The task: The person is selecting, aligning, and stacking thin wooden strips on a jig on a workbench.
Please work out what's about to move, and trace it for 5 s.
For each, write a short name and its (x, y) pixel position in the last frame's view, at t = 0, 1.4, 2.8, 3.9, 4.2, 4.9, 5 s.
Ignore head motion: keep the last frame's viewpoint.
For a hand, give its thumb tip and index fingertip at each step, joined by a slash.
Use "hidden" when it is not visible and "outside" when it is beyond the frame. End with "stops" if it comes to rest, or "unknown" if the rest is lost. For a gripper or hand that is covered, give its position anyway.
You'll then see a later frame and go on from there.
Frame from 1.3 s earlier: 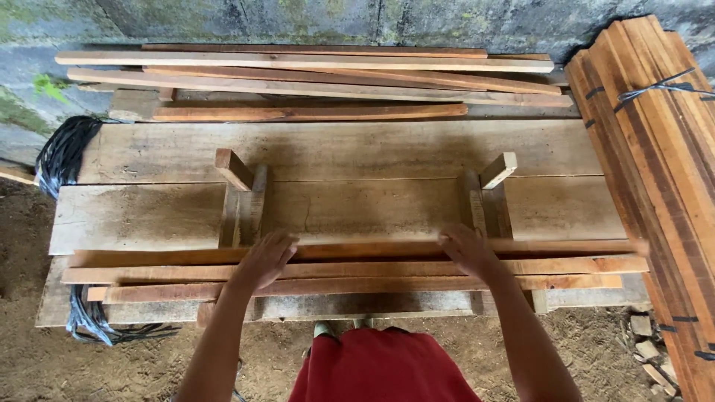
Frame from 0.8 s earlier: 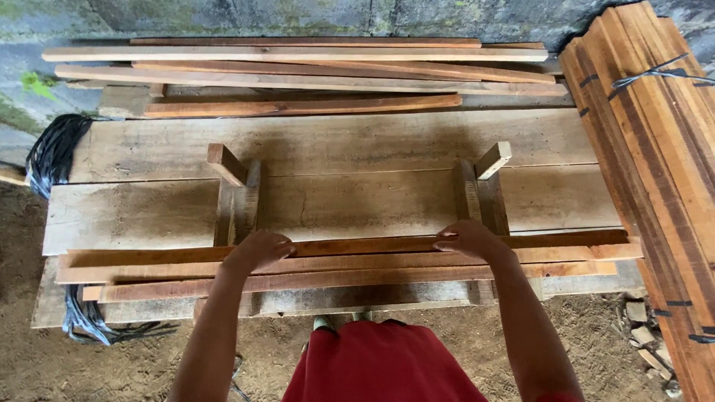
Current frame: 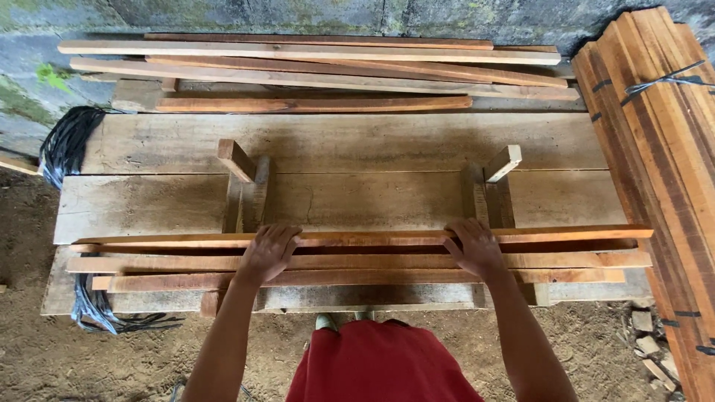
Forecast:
left hand: (302, 236)/(300, 234) (310, 287)/(307, 236) (315, 259)/(295, 241) (297, 169)/(299, 169) (290, 140)/(291, 141) (284, 99)/(281, 73) (285, 94)/(281, 67)
right hand: (443, 239)/(448, 231) (435, 284)/(438, 236) (443, 251)/(450, 240) (426, 149)/(429, 151) (420, 126)/(419, 125) (408, 84)/(406, 60) (409, 78)/(409, 54)

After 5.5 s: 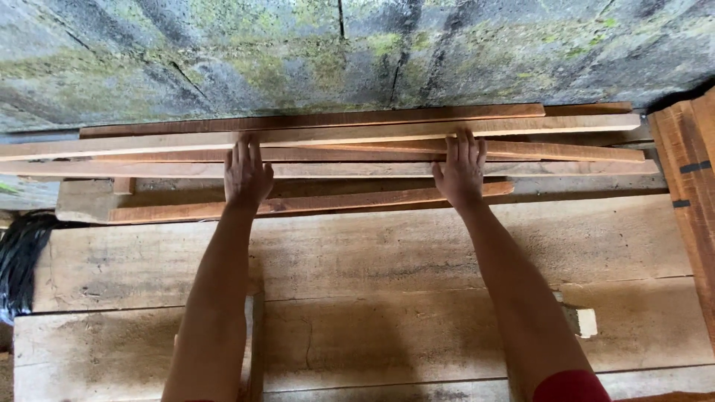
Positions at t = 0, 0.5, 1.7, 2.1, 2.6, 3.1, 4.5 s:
long orange wooden strip: (374, 147) (374, 147) (384, 165) (388, 195) (364, 223) (374, 290) outside
long pale wooden strip: (313, 136) (313, 141) (330, 217) stops
short reddish-brown wooden strip: (313, 121) (313, 123) (307, 127) (316, 158) (328, 158) stops
left hand: (267, 166)/(254, 134) (301, 163)/(290, 127) (289, 153)/(288, 140) (299, 201)/(299, 186) (270, 225)/(265, 206) (260, 304)/(255, 288) outside
right hand: (434, 163)/(448, 136) (428, 156)/(439, 122) (429, 180)/(435, 162) (438, 204)/(442, 189) (454, 232)/(456, 208) (474, 299)/(486, 288) outside

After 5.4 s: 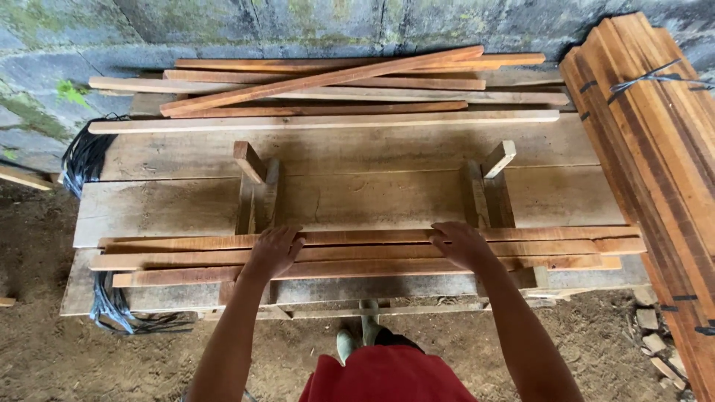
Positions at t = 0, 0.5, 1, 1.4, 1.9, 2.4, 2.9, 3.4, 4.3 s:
left hand: (300, 242)/(299, 230) (300, 234)/(287, 223) (301, 241)/(291, 234) (298, 233)/(291, 240) (277, 229)/(274, 243) (309, 251)/(303, 229) (309, 279)/(310, 229) (295, 274)/(295, 232) (311, 281)/(300, 232)
right hand: (433, 241)/(434, 229) (431, 234)/(441, 221) (438, 241)/(439, 228) (443, 237)/(450, 230) (461, 233)/(479, 235) (438, 254)/(450, 242) (411, 280)/(406, 231) (427, 273)/(428, 223) (424, 258)/(428, 226)

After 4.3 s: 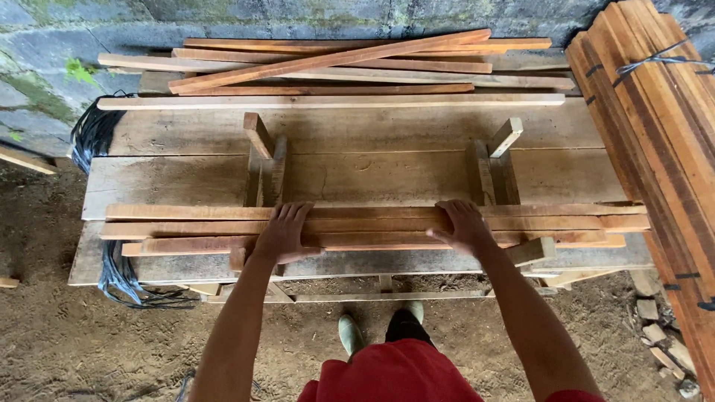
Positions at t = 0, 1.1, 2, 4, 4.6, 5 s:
long orange wooden strip: (374, 212) (375, 215) (356, 194) (360, 167) (361, 164) (355, 162)
left hand: (321, 254)/(311, 207) (343, 217)/(316, 228) (336, 194)/(311, 201) (295, 180)/(284, 168) (314, 174)/(319, 155) (286, 182)/(289, 157)
right hand: (431, 235)/(436, 204) (415, 221)/(442, 228) (416, 194)/(435, 200) (459, 169)/(475, 164) (412, 181)/(405, 156) (446, 181)/(443, 158)

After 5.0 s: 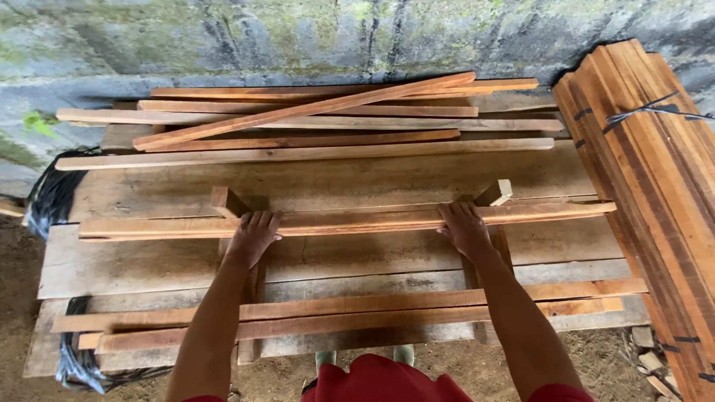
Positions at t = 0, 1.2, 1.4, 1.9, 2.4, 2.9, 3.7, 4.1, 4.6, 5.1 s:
long tan wooden strip: (352, 304) (352, 304) (365, 302) (365, 315) (364, 287) (360, 272) (356, 267) (350, 246) (356, 240) (355, 237)
left hand: (276, 241)/(278, 216) (324, 286)/(310, 285) (330, 302)/(307, 311) (340, 328)/(304, 322) (346, 294)/(309, 295) (338, 283)/(323, 264) (292, 278)/(302, 267) (283, 261)/(297, 250) (306, 240)/(307, 231) (324, 245)/(307, 209)
right hand: (445, 231)/(441, 208) (423, 270)/(436, 278) (419, 286)/(439, 301) (410, 318)/(442, 322) (406, 280)/(436, 288) (408, 261)/(420, 255) (435, 259)/(433, 251) (430, 240)/(426, 233) (425, 242)/(418, 221) (420, 243)/(429, 205)

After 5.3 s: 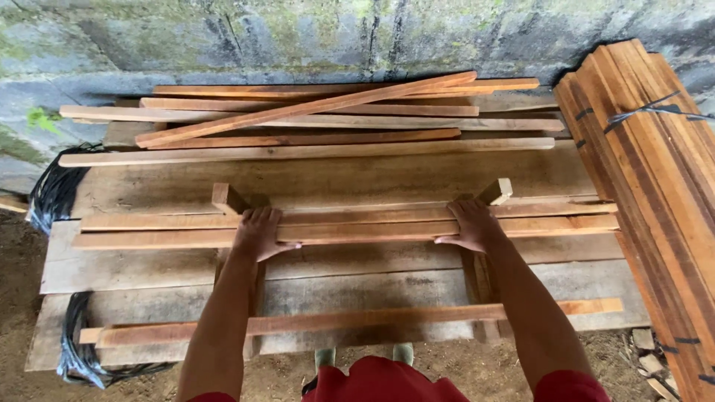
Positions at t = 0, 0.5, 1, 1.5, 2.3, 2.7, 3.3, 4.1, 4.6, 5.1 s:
pair of reddish wooden strips: (352, 319) (352, 319) (352, 319) (352, 319) (352, 319) (353, 313) (350, 317) (355, 280) (352, 285) (352, 275)
left hand: (297, 243)/(280, 218) (299, 244)/(282, 218) (331, 249)/(309, 221) (331, 246)/(309, 219) (333, 282)/(318, 256) (321, 318)/(305, 315) (285, 326)/(288, 311) (290, 291)/(291, 275) (290, 294)/(292, 278) (279, 290)/(288, 278)
right hand: (439, 242)/(448, 207) (439, 242)/(448, 210) (406, 247)/(419, 216) (403, 245)/(416, 215) (401, 266)/(413, 243) (400, 291)/(428, 306) (428, 327)/(431, 308) (431, 286)/(432, 270) (426, 288)/(422, 268) (422, 275)/(422, 269)

